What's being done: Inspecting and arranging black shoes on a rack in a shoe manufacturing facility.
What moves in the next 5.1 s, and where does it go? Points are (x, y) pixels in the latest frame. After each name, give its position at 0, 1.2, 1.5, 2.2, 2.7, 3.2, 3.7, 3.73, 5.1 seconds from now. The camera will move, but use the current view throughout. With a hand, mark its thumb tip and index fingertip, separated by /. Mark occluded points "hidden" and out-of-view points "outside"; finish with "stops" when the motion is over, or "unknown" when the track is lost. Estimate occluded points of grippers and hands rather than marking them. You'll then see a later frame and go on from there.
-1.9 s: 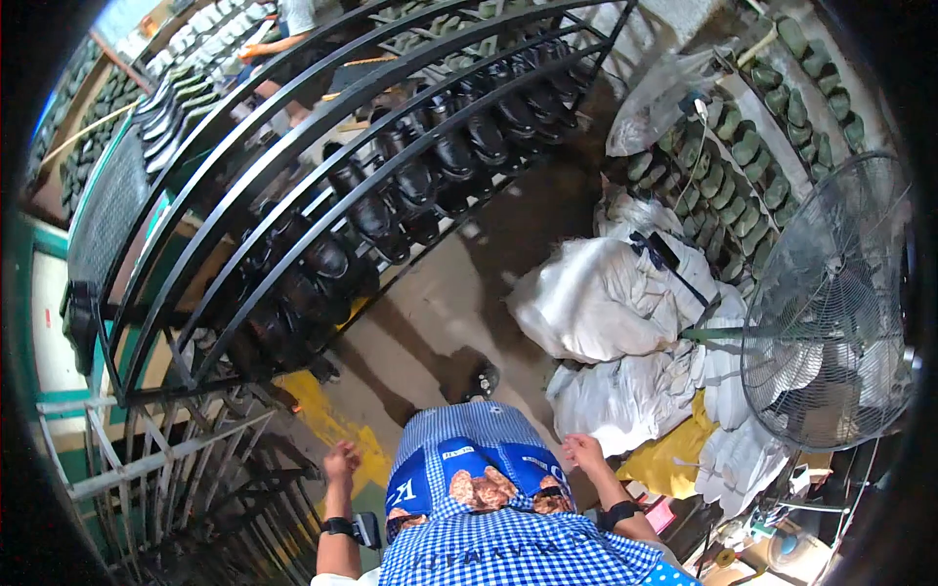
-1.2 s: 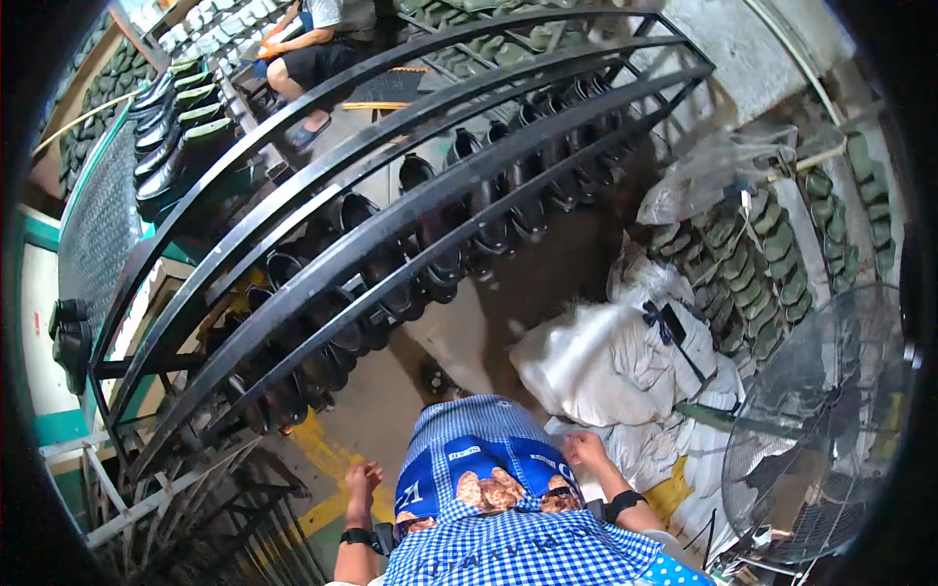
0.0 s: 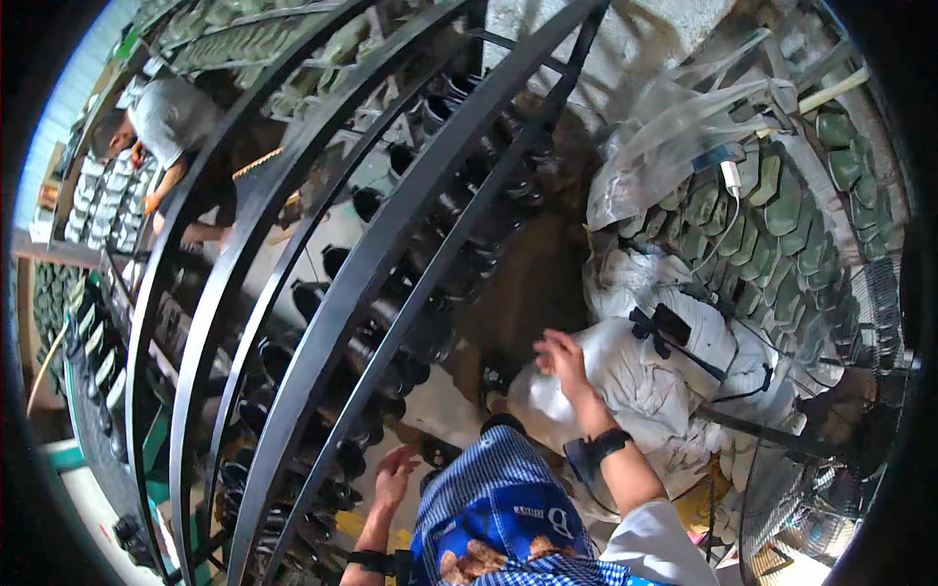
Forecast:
left hand: (405, 457)/(409, 448) (514, 182)/(521, 158) (520, 171)/(521, 145) (525, 173)/(521, 156) (524, 175)/(521, 153) (525, 175)/(522, 159) (526, 173)/(522, 155) (525, 175)/(522, 155) (524, 202)/(519, 182)
right hand: (549, 340)/(545, 332) (518, 120)/(513, 110) (513, 123)/(506, 111) (506, 123)/(500, 120) (511, 139)/(507, 135) (507, 129)/(503, 125) (521, 137)/(520, 132) (521, 134)/(520, 130) (494, 142)/(492, 139)

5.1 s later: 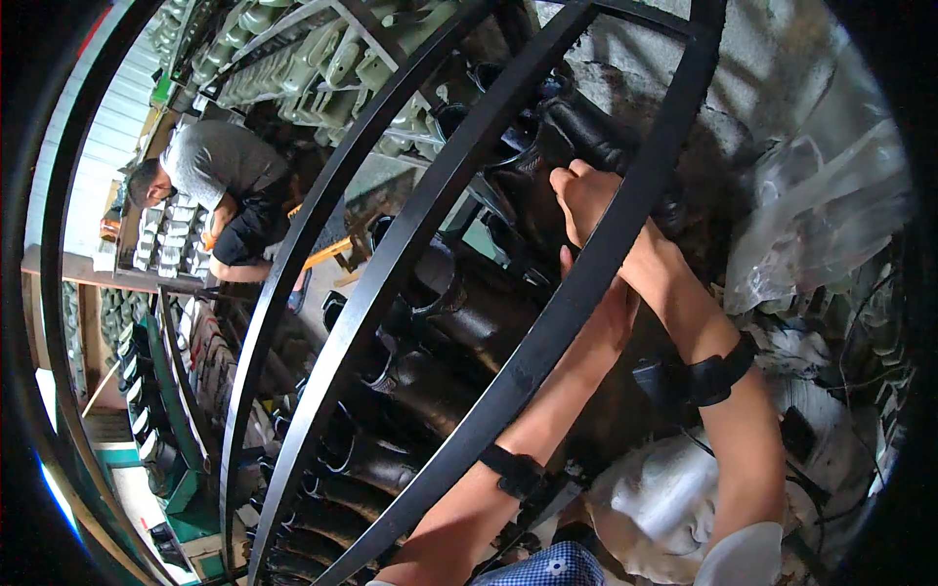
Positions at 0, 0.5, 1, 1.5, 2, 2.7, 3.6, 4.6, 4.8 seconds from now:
left hand: (625, 295)/(618, 259) (633, 285)/(624, 249) (630, 289)/(629, 248) (628, 294)/(628, 253) (635, 287)/(631, 248) (621, 286)/(617, 238) (618, 289)/(617, 246) (620, 269)/(611, 224) (646, 298)/(631, 242)
right hand: (568, 193)/(565, 187) (578, 207)/(577, 198) (568, 213)/(567, 204) (561, 211)/(572, 204) (567, 197)/(575, 201) (661, 207)/(654, 196) (584, 154)/(576, 144) (545, 85)/(544, 73) (560, 162)/(572, 170)

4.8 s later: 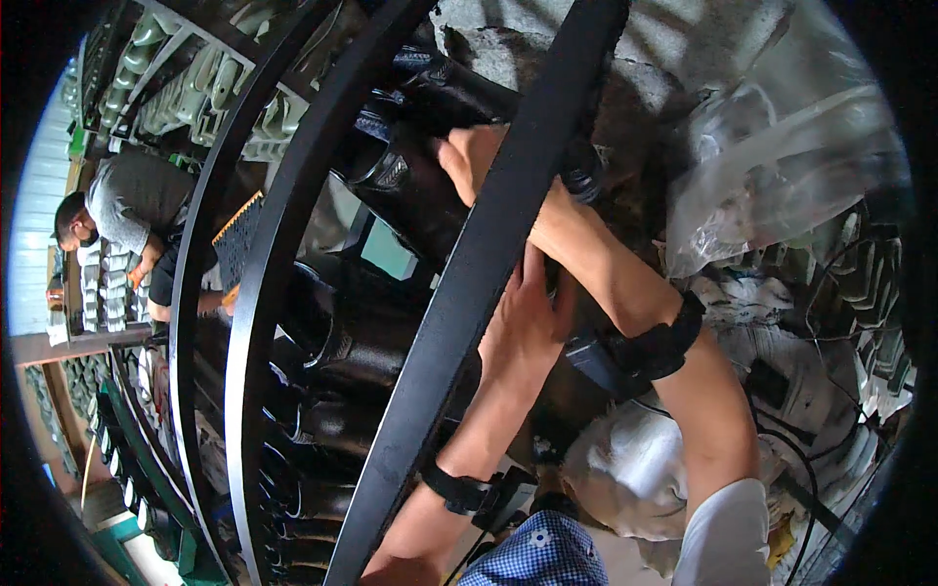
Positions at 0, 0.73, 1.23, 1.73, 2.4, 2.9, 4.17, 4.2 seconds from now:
left hand: (564, 288)/(536, 230) (553, 275)/(525, 223) (537, 292)/(511, 237) (504, 426)/(489, 391) (504, 401)/(492, 362) (474, 455)/(439, 423) (478, 438)/(461, 406) (479, 432)/(463, 402)
right hand: (438, 155)/(456, 159) (479, 180)/(454, 162) (427, 133)/(436, 155) (362, 402)/(363, 389) (339, 369)/(297, 330) (367, 400)/(385, 380) (410, 368)/(398, 349) (407, 374)/(390, 356)

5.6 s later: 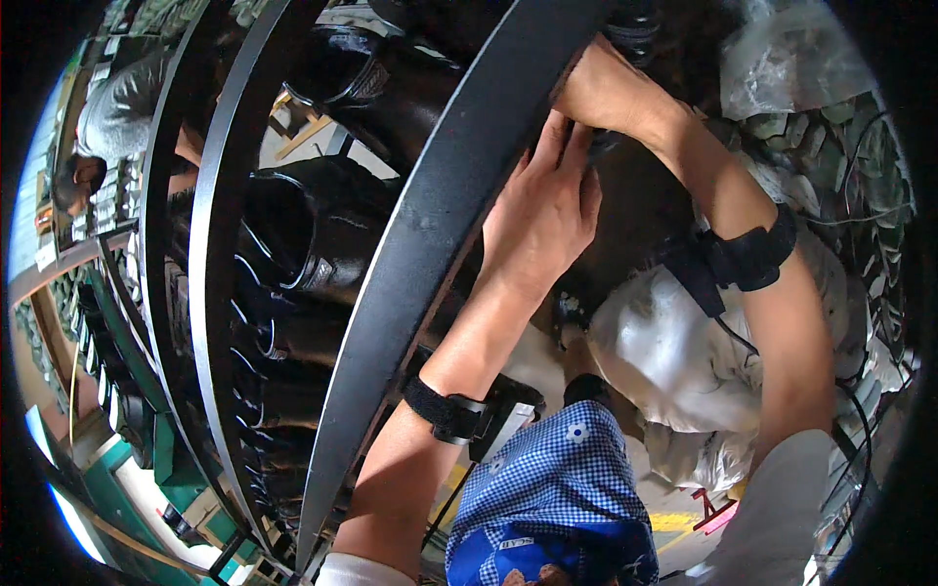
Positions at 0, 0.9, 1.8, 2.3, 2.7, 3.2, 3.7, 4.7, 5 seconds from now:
left hand: (596, 173)/(578, 125) (605, 178)/(588, 129) (556, 245)/(545, 183) (573, 227)/(553, 167) (571, 224)/(550, 170) (563, 231)/(546, 170) (477, 345)/(452, 303) (497, 336)/(474, 301) (499, 339)/(477, 301)
right hand: (525, 77)/(517, 68) (451, 47)/(466, 43) (499, 138)/(482, 110) (496, 99)/(524, 103) (494, 105)/(490, 98) (534, 108)/(532, 110) (461, 196)/(461, 183) (341, 251)/(318, 217) (318, 253)/(322, 242)

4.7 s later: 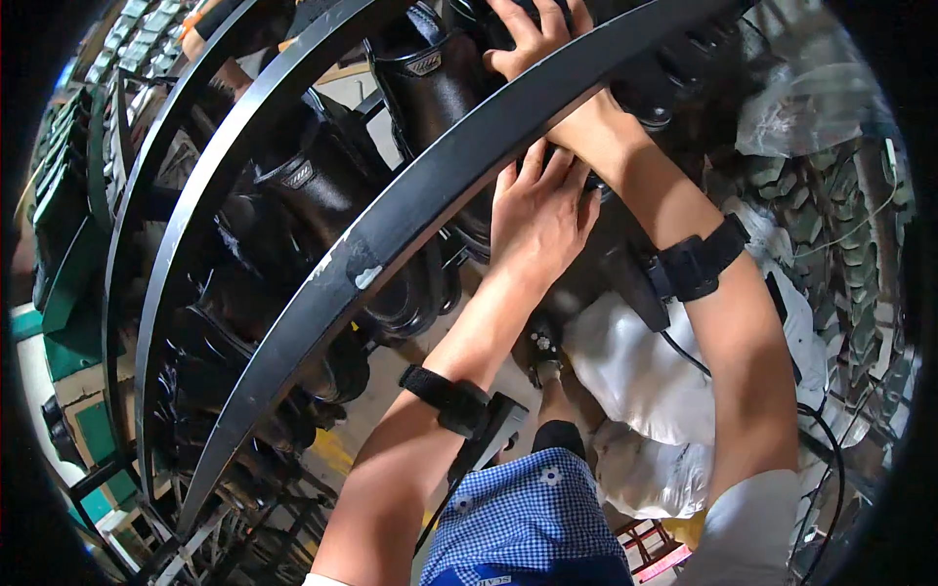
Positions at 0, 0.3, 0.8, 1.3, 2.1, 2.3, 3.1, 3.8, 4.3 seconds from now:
left hand: (596, 194)/(587, 152) (596, 198)/(590, 152) (596, 195)/(584, 149) (598, 193)/(585, 157) (595, 191)/(583, 137) (598, 191)/(587, 139) (595, 194)/(580, 148) (538, 239)/(531, 175) (533, 238)/(519, 183)
right hand: (496, 56)/(496, 22) (496, 33)/(503, 30) (560, 98)/(545, 63) (526, 75)/(536, 65) (549, 73)/(560, 76) (557, 82)/(572, 78) (560, 96)/(551, 111) (510, 70)/(508, 54) (494, 132)/(490, 118)

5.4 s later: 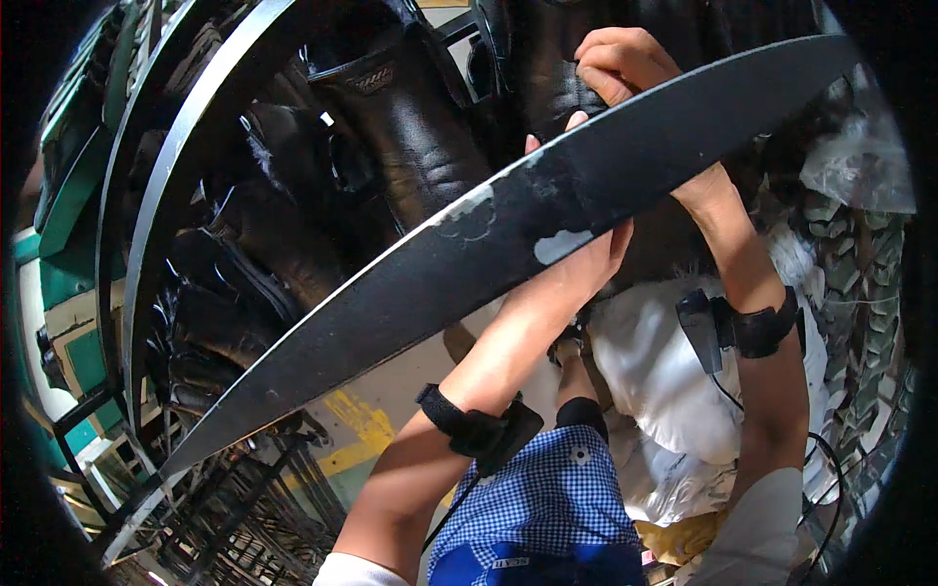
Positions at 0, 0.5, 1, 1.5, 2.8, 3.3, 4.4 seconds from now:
black leather shoe: hidden hidden hidden hidden hidden (725, 100) (788, 196)
left hand: (622, 212)/(623, 150) (611, 219)/(621, 144) (614, 207)/(629, 133) (582, 216)/(591, 145) (592, 324)/(598, 306) (602, 215)/(616, 213) (710, 235)/(711, 205)
right hand: (607, 97)/(603, 97) (717, 168)/(701, 175) (667, 381)/(661, 376) (660, 342)/(650, 344) (723, 125)/(743, 106) (756, 119)/(747, 115) (758, 245)/(755, 234)

